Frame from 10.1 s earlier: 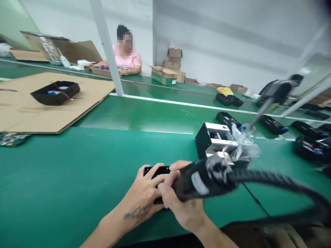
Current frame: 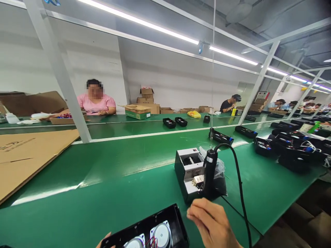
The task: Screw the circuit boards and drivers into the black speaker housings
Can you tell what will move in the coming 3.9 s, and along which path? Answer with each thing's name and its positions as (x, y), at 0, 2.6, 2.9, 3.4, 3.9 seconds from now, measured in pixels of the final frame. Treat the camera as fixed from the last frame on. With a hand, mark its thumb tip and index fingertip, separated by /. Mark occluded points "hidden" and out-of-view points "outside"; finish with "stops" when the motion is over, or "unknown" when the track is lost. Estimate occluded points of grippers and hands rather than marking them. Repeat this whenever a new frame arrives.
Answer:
right hand: (192, 206)/(188, 210) outside/(153, 223) (167, 245)/(143, 233) (158, 230)/(144, 233) outside

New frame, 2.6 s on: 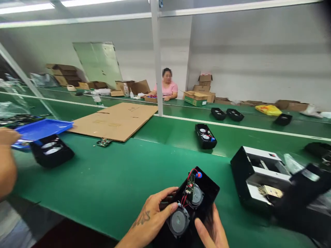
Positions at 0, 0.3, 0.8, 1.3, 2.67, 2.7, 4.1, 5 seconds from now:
black speaker housing with two drivers: (187, 208) (212, 228) (213, 236) (206, 235) (212, 238) (212, 238) (206, 213) (213, 213)
left hand: (174, 206)/(175, 189) (176, 216)/(178, 208) outside/(193, 217) outside/(192, 219) outside outside (203, 236)/(188, 212) (208, 235)/(190, 215)
right hand: (197, 217)/(204, 195) (223, 222)/(199, 196) (220, 204)/(206, 197) (210, 222)/(199, 225) outside outside (210, 227)/(205, 219) (208, 227)/(203, 221)

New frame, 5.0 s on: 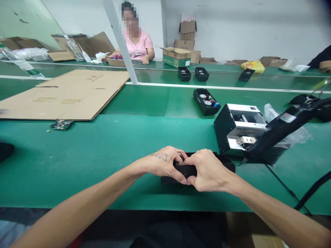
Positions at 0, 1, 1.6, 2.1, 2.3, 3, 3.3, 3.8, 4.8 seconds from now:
black electric screwdriver: (279, 131) (273, 132) (327, 120) outside outside (317, 180) (306, 193) outside outside
black speaker housing with two drivers: (195, 169) (196, 185) (198, 171) (196, 173) stops
left hand: (191, 187)/(174, 176) (185, 201)/(182, 202) (193, 189)/(185, 185) (188, 190)/(182, 188) (187, 190)/(182, 189) (187, 191)/(182, 189) (187, 190)/(183, 190) (189, 192)/(183, 187) (191, 193)/(185, 187)
right hand: (191, 180)/(187, 176) (263, 134)/(265, 131) (285, 114)/(296, 120) (308, 161)/(311, 150) (299, 181)/(307, 167) (250, 173)/(257, 164) (236, 175)/(247, 174) (296, 131)/(320, 129) (301, 155)/(292, 139)

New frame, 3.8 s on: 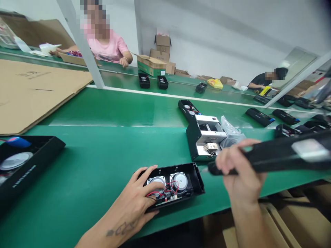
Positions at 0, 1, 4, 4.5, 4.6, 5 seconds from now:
black electric screwdriver: (274, 156) (256, 155) (228, 145) stops
black speaker housing with two drivers: (170, 186) (169, 187) (156, 109) stops
black speaker housing with two drivers: (21, 169) (21, 169) (21, 169) outside (8, 188) (150, 178)
left hand: (162, 208)/(156, 204) (163, 209)/(158, 204) (146, 127)/(150, 124) outside outside (125, 201)/(128, 174)
right hand: (235, 140)/(247, 139) (237, 160)/(234, 147) unknown

